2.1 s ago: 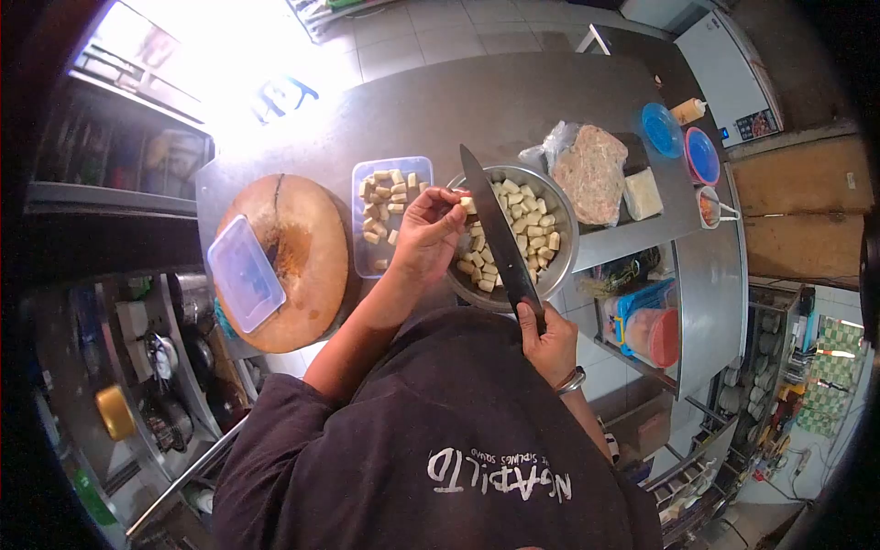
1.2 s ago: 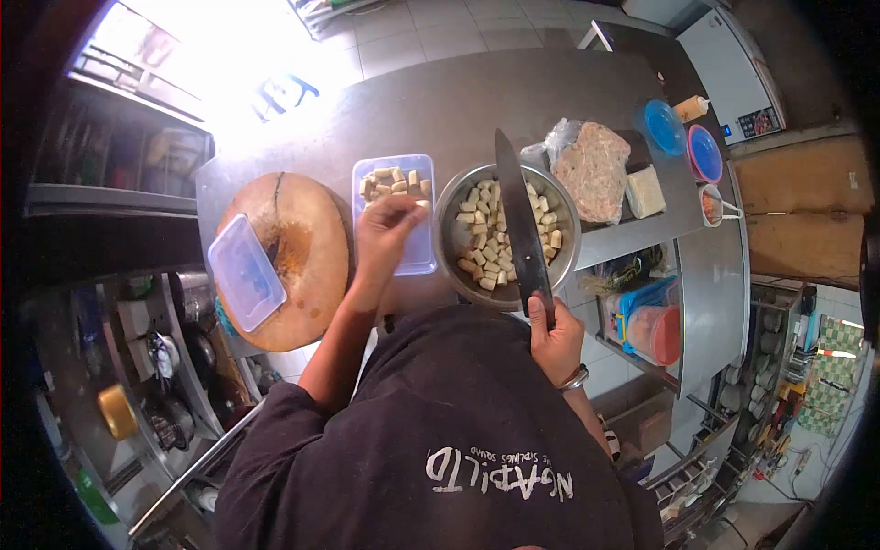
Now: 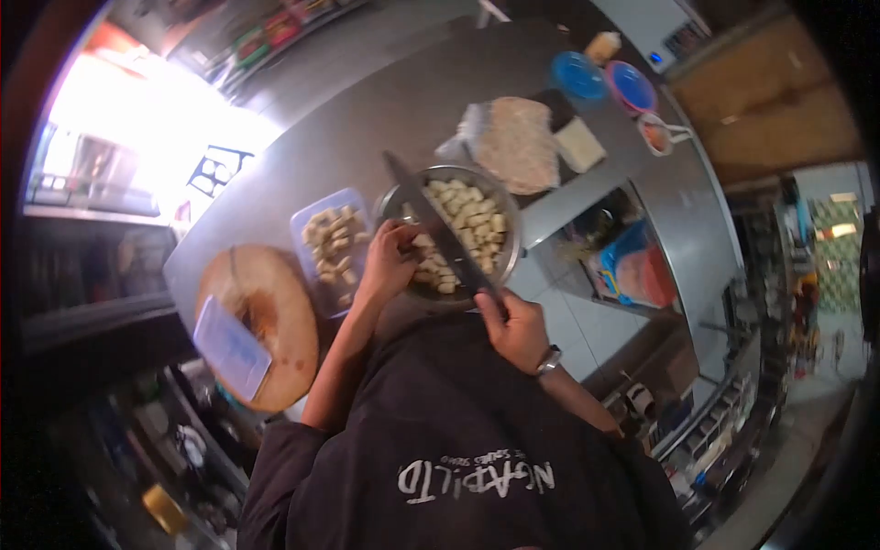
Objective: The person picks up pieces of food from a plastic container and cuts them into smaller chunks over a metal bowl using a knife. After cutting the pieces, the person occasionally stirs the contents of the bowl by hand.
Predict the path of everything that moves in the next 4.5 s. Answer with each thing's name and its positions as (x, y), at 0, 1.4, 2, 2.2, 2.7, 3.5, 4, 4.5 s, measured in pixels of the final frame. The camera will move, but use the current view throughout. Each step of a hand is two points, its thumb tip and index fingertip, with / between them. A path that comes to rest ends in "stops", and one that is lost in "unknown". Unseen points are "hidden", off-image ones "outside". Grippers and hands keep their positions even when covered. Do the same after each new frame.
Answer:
large kitchen knife: (445, 239) (434, 247) (431, 247) (427, 250) (460, 227) (461, 230) (439, 239) (438, 239)
small pale food chunk: (422, 241) (379, 233) (411, 257) (415, 263) hidden hidden hidden hidden
small pale food chunk: hidden hidden hidden hidden hidden (430, 240) (396, 236) (424, 256)
left hand: (429, 251)/(418, 227) (369, 238)/(371, 219) (407, 258)/(413, 240) (412, 263)/(419, 246) (374, 252)/(368, 235) (431, 246)/(432, 224) (381, 234)/(400, 222) (421, 255)/(429, 254)

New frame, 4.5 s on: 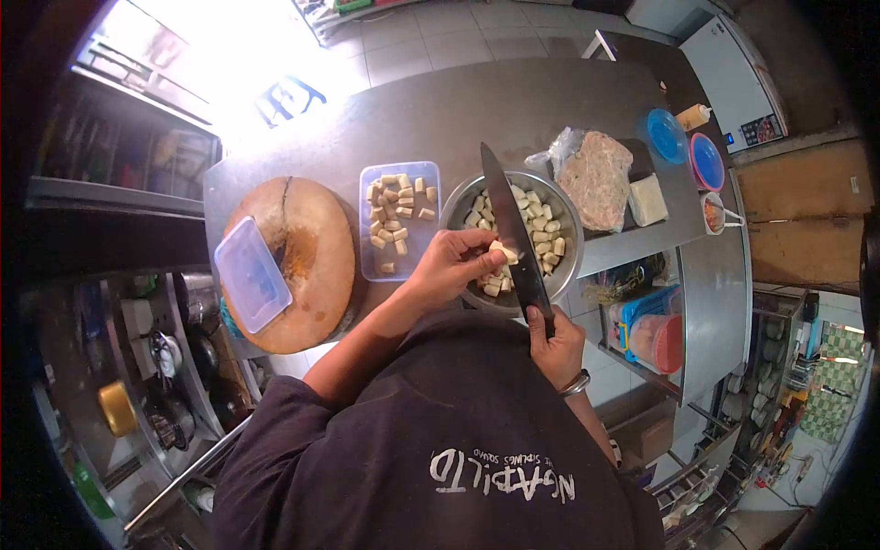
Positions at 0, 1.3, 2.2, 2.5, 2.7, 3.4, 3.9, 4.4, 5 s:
large kitchen knife: (516, 242) (497, 249) (518, 250) (521, 247) (515, 246) (510, 247) (508, 247) (513, 247) (504, 249)
small pale food chunk: (505, 253) (489, 264) hidden hidden hidden hidden hidden hidden hidden
small pale food chunk: hidden hidden hidden hidden (469, 227) (469, 219) (491, 243) (469, 221) (484, 246)
left hand: (504, 251)/(508, 253) (489, 262)/(498, 250) (474, 264)/(474, 252) (470, 236)/(473, 229) (466, 227)/(477, 210) (450, 208)/(476, 205) (485, 235)/(494, 243) (458, 220)/(470, 205) (479, 242)/(486, 230)

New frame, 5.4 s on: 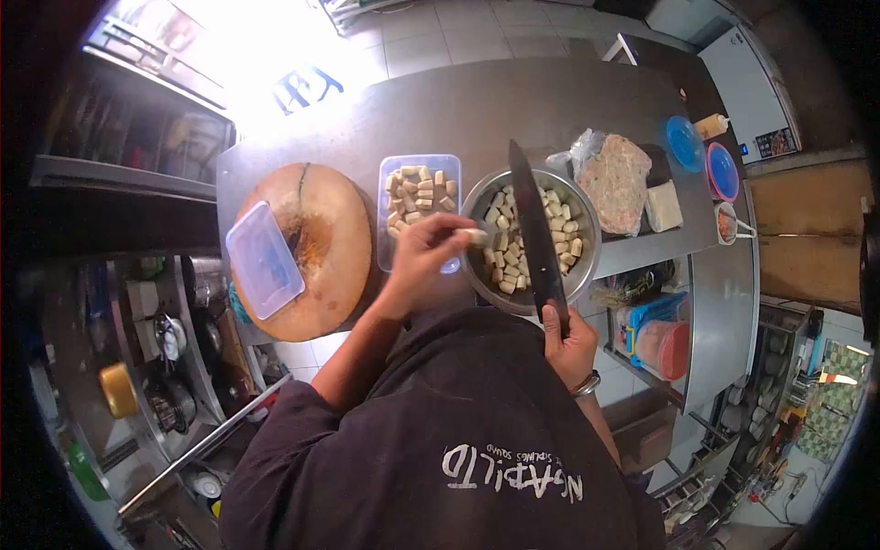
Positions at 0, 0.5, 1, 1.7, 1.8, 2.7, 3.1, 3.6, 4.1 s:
large kitchen knife: (539, 241) (549, 238) (560, 241) (530, 240) (531, 240) (527, 245) (532, 244) (558, 239) (558, 237)
small pale food chunk: hidden hidden (520, 237) (498, 213) (501, 219) (497, 215) (512, 237) hidden hidden
left hand: (473, 237)/(476, 226) (504, 260)/(510, 244) (520, 253)/(525, 230) (489, 212)/(505, 200) (495, 216)/(509, 205) (483, 206)/(493, 198) (506, 233)/(515, 223) (446, 221)/(446, 211) (504, 259)/(509, 257)

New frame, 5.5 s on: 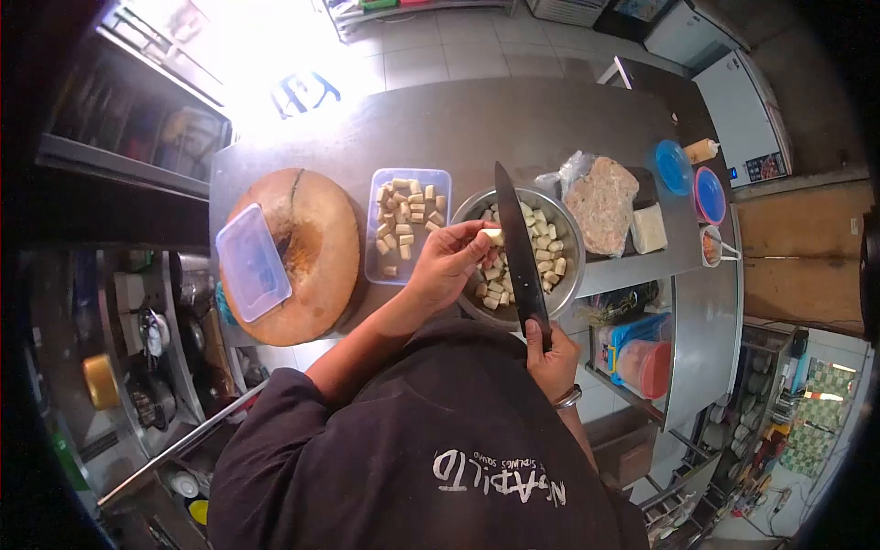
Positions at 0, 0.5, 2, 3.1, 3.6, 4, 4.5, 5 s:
large kitchen knife: (521, 258) (514, 264) (532, 259) (539, 267) (493, 270) (492, 270) (510, 266) (523, 269)
small pale food chunk: (491, 236) (502, 269) (448, 250) hidden hidden hidden hidden hidden
small pale food chunk: hidden hidden hidden (493, 242) (463, 244) (478, 280) (476, 241) (515, 277)
left hand: (483, 234)/(497, 226) (504, 270)/(500, 266) (448, 247)/(451, 240) (499, 246)/(507, 238) (455, 235)/(474, 235) (478, 279)/(480, 276) (467, 238)/(481, 224) (511, 273)/(519, 265)
right hand: (530, 319)/(535, 321) (526, 324)/(533, 327) (529, 321)/(534, 321) (539, 327)/(541, 331) (492, 331)/(500, 339) (494, 332)/(504, 337) (521, 330)/(527, 332) (538, 332)/(545, 336)

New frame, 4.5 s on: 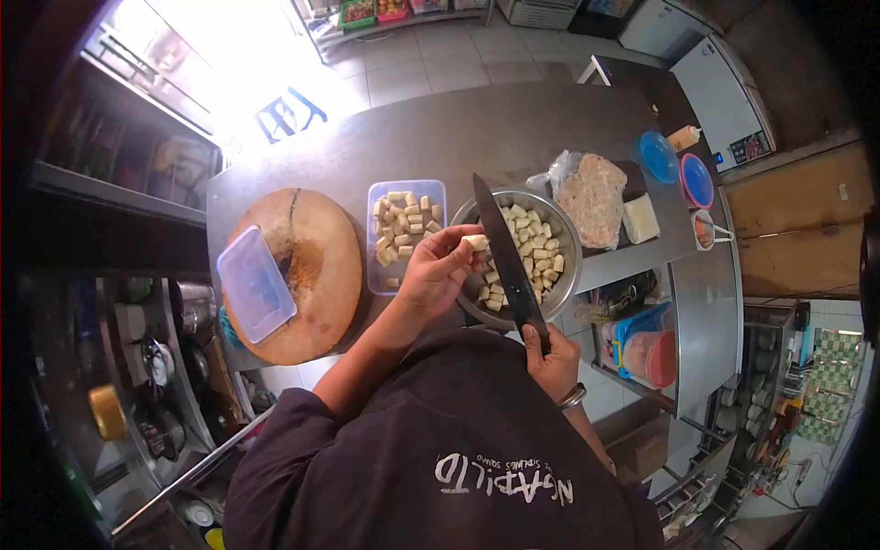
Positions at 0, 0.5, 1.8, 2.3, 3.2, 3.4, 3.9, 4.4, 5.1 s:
large kitchen knife: (510, 265) (523, 267) (556, 277) (538, 270) (540, 269) (533, 270) (539, 274) (538, 278) (543, 272)
small pale food chunk: (476, 242) (516, 274) hidden hidden hidden hidden hidden hidden hidden
small pale food chunk: hidden hidden hidden (499, 247) (504, 235) (511, 243) (522, 249) (520, 264) (515, 241)
left hand: (467, 240)/(479, 226) (512, 270)/(519, 262) (492, 282)/(491, 270) (503, 248)/(508, 239) (493, 229)/(507, 227) (503, 235)/(516, 233) (522, 242)/(526, 249) (523, 258)/(524, 264) (508, 237)/(518, 224)
right hand: (526, 326)/(532, 328) (543, 326)/(550, 329) (563, 339)/(559, 353) (551, 331)/(548, 343) (552, 328)/(553, 337) (547, 329)/(550, 342) (552, 332)/(545, 343) (552, 333)/(545, 342) (552, 332)/(553, 337)

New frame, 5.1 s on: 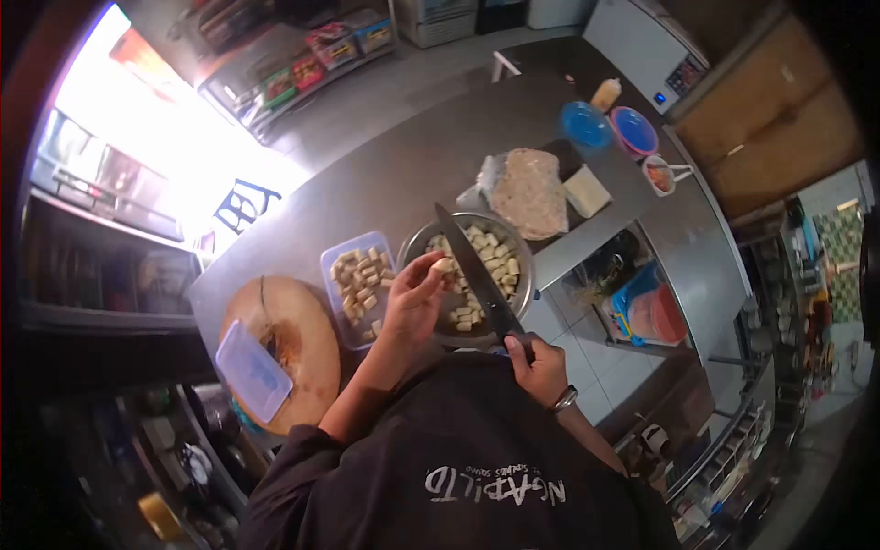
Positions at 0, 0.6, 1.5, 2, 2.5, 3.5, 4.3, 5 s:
large kitchen knife: (484, 285) (476, 288) (494, 276) (490, 281) (479, 286) (474, 292) (494, 278) (504, 282)
small pale food chunk: (443, 267) (460, 297) hidden hidden hidden hidden hidden hidden
small pale food chunk: hidden hidden hidden (436, 265) (440, 273) (432, 271) (384, 289) hidden
left hand: (433, 266)/(441, 250) (460, 295)/(464, 287) (455, 296)/(461, 281) (438, 268)/(443, 253) (432, 273)/(440, 259) (423, 271)/(418, 263) (385, 292)/(381, 289) (453, 308)/(453, 300)

